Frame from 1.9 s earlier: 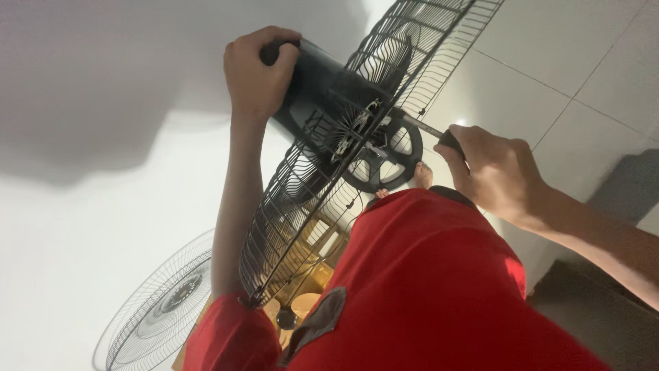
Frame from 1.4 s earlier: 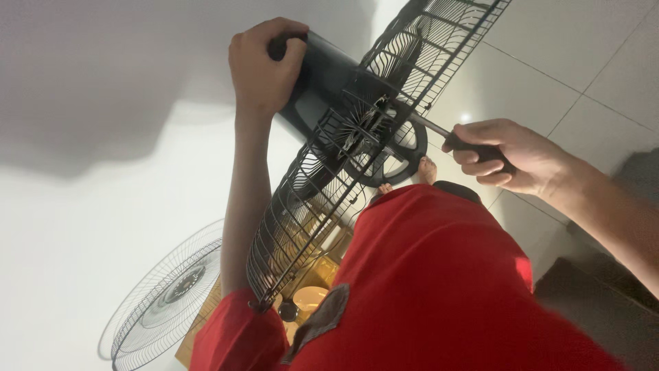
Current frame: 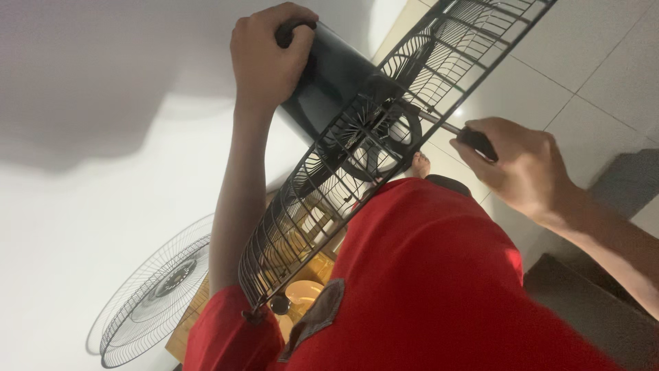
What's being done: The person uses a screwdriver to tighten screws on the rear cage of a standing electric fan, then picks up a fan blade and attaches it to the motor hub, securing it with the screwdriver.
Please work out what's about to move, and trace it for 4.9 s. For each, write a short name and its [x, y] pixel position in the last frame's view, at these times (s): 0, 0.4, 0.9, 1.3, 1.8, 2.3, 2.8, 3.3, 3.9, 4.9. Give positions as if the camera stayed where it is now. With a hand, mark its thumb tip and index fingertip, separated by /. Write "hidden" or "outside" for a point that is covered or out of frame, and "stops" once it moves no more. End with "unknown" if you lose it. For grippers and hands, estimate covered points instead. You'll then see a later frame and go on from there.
black-handled screwdriver: [461, 134] [460, 127] [465, 137] [454, 129] [459, 140] [449, 135] [459, 132] [451, 144] [456, 136] [447, 136]
black standing fan with rear cage: [366, 118] [368, 116] [370, 119] [364, 118] [358, 121] [352, 126] [356, 126] [354, 126] [359, 122] [353, 119]
left hand: [301, 29]/[313, 19] [306, 25]/[313, 14] [302, 28]/[313, 16] [299, 24]/[308, 13] [301, 26]/[308, 18] [297, 30]/[302, 20] [286, 24]/[300, 18] [284, 24]/[300, 17] stops
right hand: [456, 145]/[468, 131] [465, 138]/[462, 153] [459, 152]/[468, 130] [454, 146]/[454, 147] [474, 131]/[445, 137] [453, 141]/[456, 131] [471, 139]/[472, 134] [458, 151]/[457, 156] [462, 149]/[471, 143] [446, 147]/[461, 153]

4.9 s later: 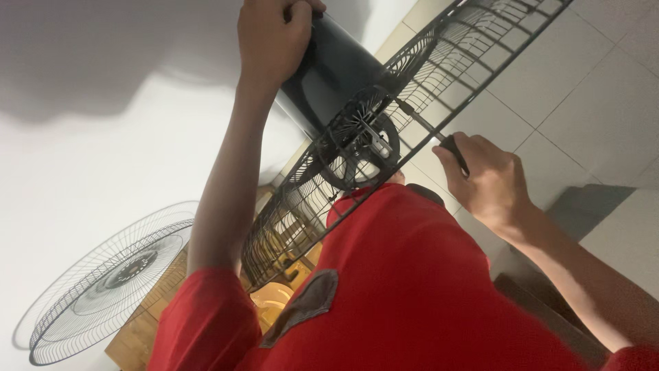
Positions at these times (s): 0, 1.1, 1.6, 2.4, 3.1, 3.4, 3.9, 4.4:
right hand: [442, 149]/[454, 157] [443, 156]/[448, 163] [446, 148]/[450, 162] [446, 148]/[448, 167] [452, 140]/[443, 166] [451, 143]/[440, 157] [436, 160]/[441, 165] [440, 150]/[437, 148]

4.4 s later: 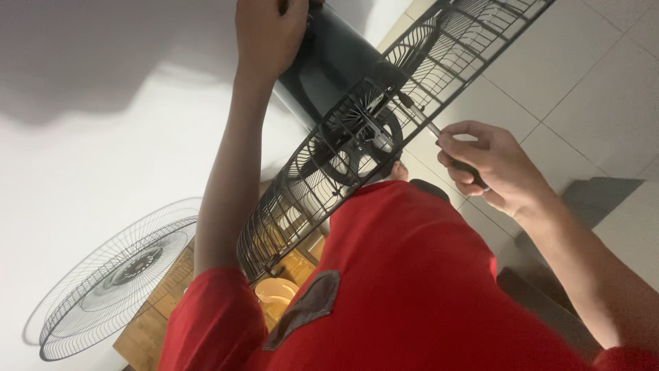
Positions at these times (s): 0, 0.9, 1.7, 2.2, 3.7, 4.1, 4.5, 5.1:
black-handled screwdriver: [443, 139] [443, 133] [442, 128] [440, 128] [426, 147] [388, 219] [331, 316] [301, 334]
black standing fan with rear cage: [354, 103] [353, 107] [348, 100] [351, 100] [272, 173] stops
left hand: outside [295, 0]/[312, 2] [285, 7]/[305, 2] [287, 6]/[308, 3] [150, 100]/[159, 92] [260, 314]/[262, 305] outside outside
right hand: [446, 145]/[443, 143] [444, 142]/[449, 128] [437, 131]/[448, 147] [434, 142]/[447, 143] [429, 161]/[443, 177] [391, 224]/[407, 226] [334, 323]/[339, 313] [305, 342]/[309, 330]

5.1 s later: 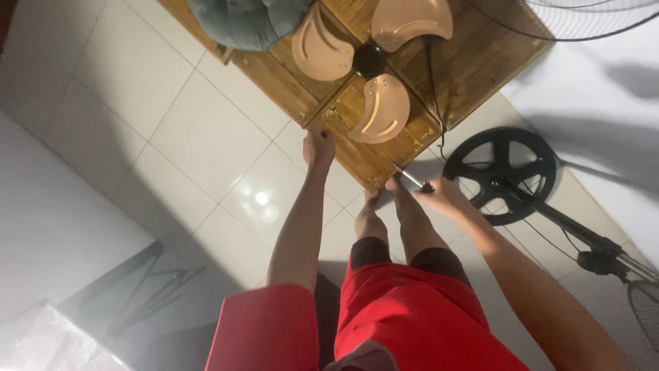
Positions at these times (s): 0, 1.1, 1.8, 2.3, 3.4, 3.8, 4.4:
black-handled screwdriver: [418, 183] [425, 170] outside outside outside outside outside
left hand: [328, 133]/[326, 136] [370, 124]/[373, 119] [599, 356]/[605, 343] outside outside outside outside
right hand: [413, 195]/[422, 192] [413, 183]/[416, 189] outside outside outside outside outside

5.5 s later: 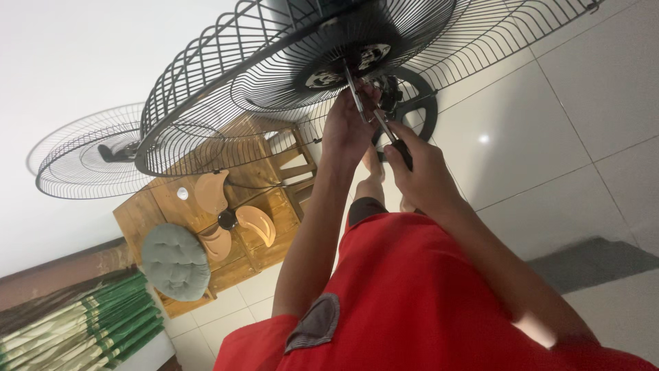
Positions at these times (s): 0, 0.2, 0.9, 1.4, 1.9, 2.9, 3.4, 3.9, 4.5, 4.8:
black-handled screwdriver: [394, 140] [396, 141] [394, 140] [395, 138] [395, 138] [391, 140] [381, 154] [408, 169] [427, 180] [437, 184]
left hand: [347, 89]/[360, 86] [348, 90]/[360, 85] [350, 89]/[363, 83] [350, 88]/[362, 82] [350, 88]/[362, 83] [353, 89]/[366, 83] [356, 97]/[366, 89] [392, 100]/[402, 99] [415, 103]/[423, 102] [419, 132]/[435, 129]
right hand: [387, 149]/[388, 123] [387, 149]/[390, 124] [387, 150]/[389, 124] [389, 147]/[387, 124] [389, 148]/[388, 125] [394, 143]/[380, 132] [377, 163]/[385, 151] [408, 175]/[412, 170] [421, 193]/[435, 187] [450, 189]/[436, 192]

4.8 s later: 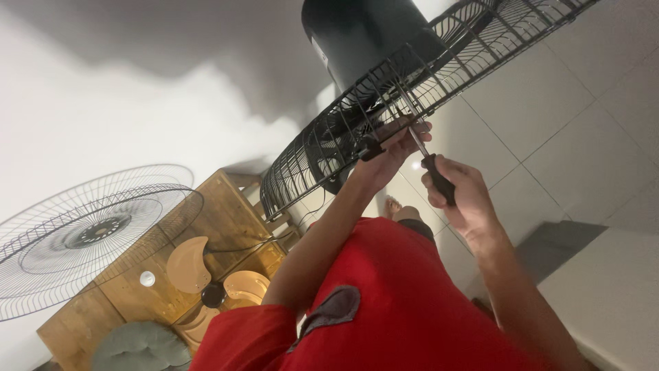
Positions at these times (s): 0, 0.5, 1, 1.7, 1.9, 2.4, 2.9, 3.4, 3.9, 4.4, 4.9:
left hand: [400, 126]/[412, 122] [412, 130]/[424, 129] [408, 129]/[424, 132] [408, 132]/[426, 135] [407, 132]/[423, 135] [406, 133]/[420, 136] [405, 130]/[420, 136] [406, 130]/[420, 135] stops
right hand: [438, 157]/[427, 165] [450, 160]/[436, 170] [438, 169]/[428, 170] [428, 167]/[421, 168] [433, 168]/[423, 170] [438, 164]/[427, 176] [441, 157]/[422, 167] [430, 159]/[419, 168] [434, 158]/[417, 168] [438, 158]/[420, 173] [430, 163]/[417, 170]

